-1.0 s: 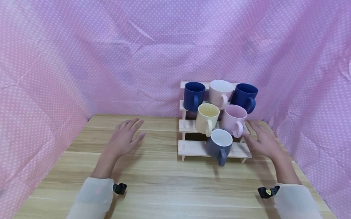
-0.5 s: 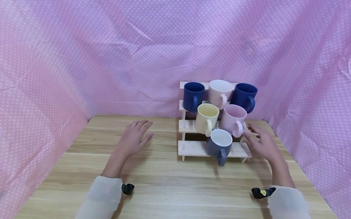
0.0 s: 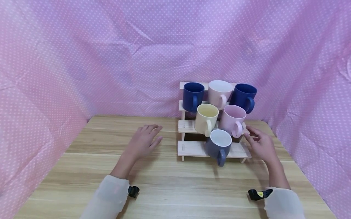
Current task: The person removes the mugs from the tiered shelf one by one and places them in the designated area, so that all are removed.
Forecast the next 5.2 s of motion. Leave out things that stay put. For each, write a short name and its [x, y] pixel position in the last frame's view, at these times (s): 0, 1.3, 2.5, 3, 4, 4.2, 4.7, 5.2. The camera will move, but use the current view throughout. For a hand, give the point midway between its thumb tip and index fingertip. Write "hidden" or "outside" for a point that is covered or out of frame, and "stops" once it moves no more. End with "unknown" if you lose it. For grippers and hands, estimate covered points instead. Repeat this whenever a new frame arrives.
dark blue mug: [193, 97] [193, 97] [193, 96] [192, 97] [179, 96] [171, 96] [149, 103] [133, 110]
left hand: [160, 133] [188, 111] [195, 101] [191, 101] [174, 100] [165, 100] [143, 107] [128, 114]

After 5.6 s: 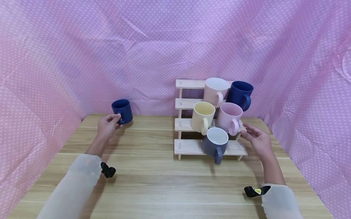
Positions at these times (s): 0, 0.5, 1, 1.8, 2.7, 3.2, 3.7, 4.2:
dark blue mug: [122, 111] [115, 114] [111, 115] [112, 112] stops
left hand: [118, 116] [111, 119] [105, 122] [104, 119] [101, 114] [115, 101] [137, 91] [158, 86]

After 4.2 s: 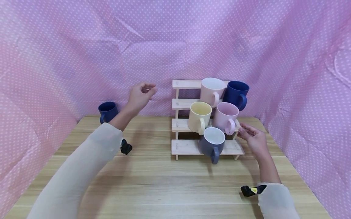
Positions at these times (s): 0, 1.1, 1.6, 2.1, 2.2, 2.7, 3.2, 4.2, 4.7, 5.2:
pale pink mug with white interior: [212, 92] [212, 92] [212, 92] [212, 92] [212, 92] [212, 92] [212, 92] [213, 92] [212, 86] [201, 79]
left hand: [154, 87] [194, 93] [210, 98] [216, 102] [217, 102] [217, 103] [217, 100] [216, 94] [213, 91] [200, 84]

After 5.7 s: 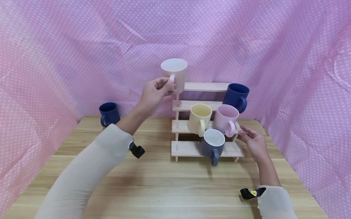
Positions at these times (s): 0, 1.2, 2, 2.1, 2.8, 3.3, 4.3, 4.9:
pale pink mug with white interior: [174, 75] [134, 99] [128, 114] stops
left hand: [172, 82] [130, 102] [123, 116] [123, 117] [118, 118] [119, 120] [116, 117] [120, 104]

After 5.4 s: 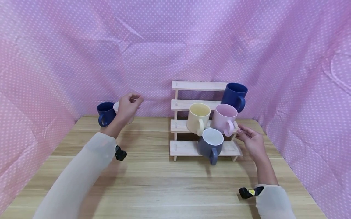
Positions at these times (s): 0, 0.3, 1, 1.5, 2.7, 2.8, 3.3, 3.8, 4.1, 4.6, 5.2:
left hand: [140, 97] [155, 98] [196, 102] [212, 101] [242, 105] [243, 105] [243, 105] [244, 105] [245, 104] [246, 102] [246, 101]

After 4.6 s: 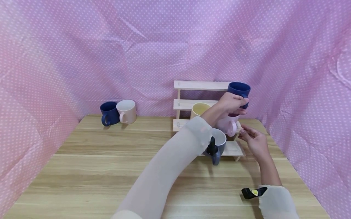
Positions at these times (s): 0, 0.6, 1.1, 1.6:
dark blue mug: [238, 96] [240, 94] [240, 86] [227, 80]
left hand: [249, 102] [249, 101] [246, 94] [230, 91]

